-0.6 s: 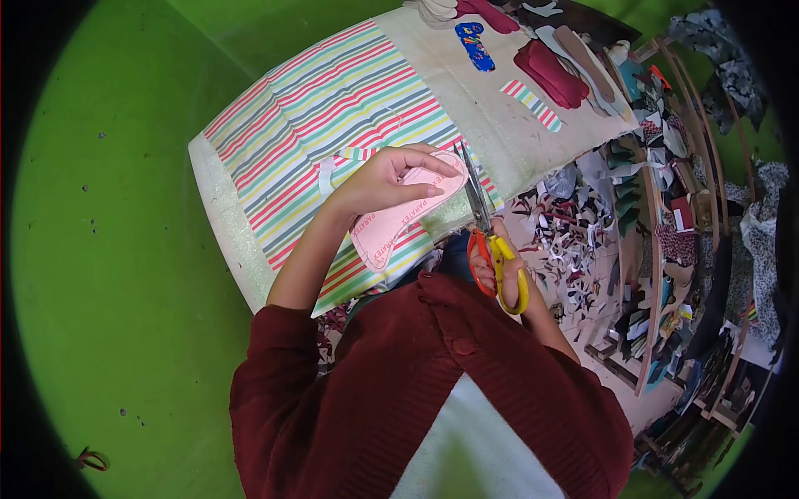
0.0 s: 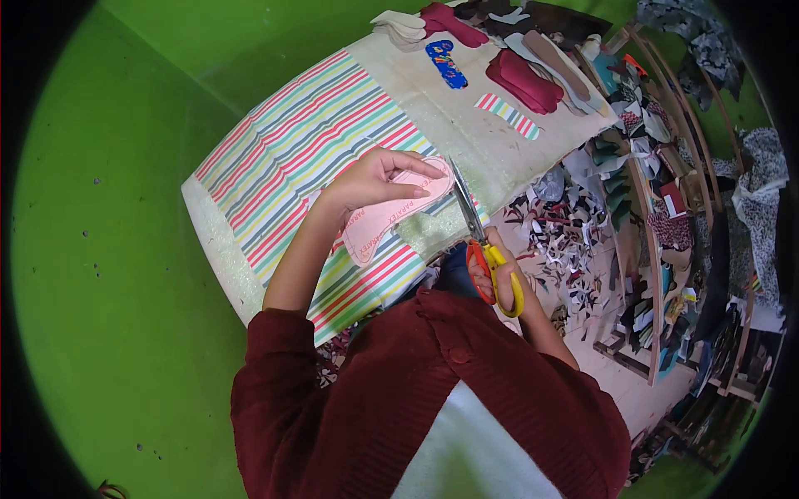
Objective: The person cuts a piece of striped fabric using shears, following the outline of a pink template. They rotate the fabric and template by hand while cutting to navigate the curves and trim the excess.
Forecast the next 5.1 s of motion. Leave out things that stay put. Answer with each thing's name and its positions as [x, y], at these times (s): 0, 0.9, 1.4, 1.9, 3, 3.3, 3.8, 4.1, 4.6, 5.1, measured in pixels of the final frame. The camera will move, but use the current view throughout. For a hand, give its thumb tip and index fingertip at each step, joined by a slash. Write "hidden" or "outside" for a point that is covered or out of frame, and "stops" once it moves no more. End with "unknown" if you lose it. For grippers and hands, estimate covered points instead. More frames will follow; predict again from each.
shears with orange and yellow handles: [481, 238] [513, 198] [527, 177] [529, 172] [474, 177] [472, 179] [471, 181] [473, 181] [492, 173] [492, 173]
pink sock-shaped template: [390, 210] [424, 171] [441, 145] [451, 117] [425, 133] [423, 138] [429, 143] [437, 141] [447, 145] [436, 166]
left hand: [422, 197]/[439, 178] [462, 164]/[478, 149] [474, 142]/[491, 131] [479, 114]/[496, 101] [426, 103]/[412, 79] [426, 110]/[412, 85] [432, 114]/[420, 88] [437, 110]/[429, 85] [441, 115]/[432, 97] [420, 142]/[412, 128]
right hand: [506, 258]/[475, 250] [540, 214]/[494, 214] [555, 194]/[508, 199] [538, 191]/[512, 192] [472, 197]/[477, 171] [475, 199]/[482, 178] [475, 201]/[478, 182] [478, 201]/[480, 179] [494, 159]/[490, 154] [519, 144]/[516, 144]

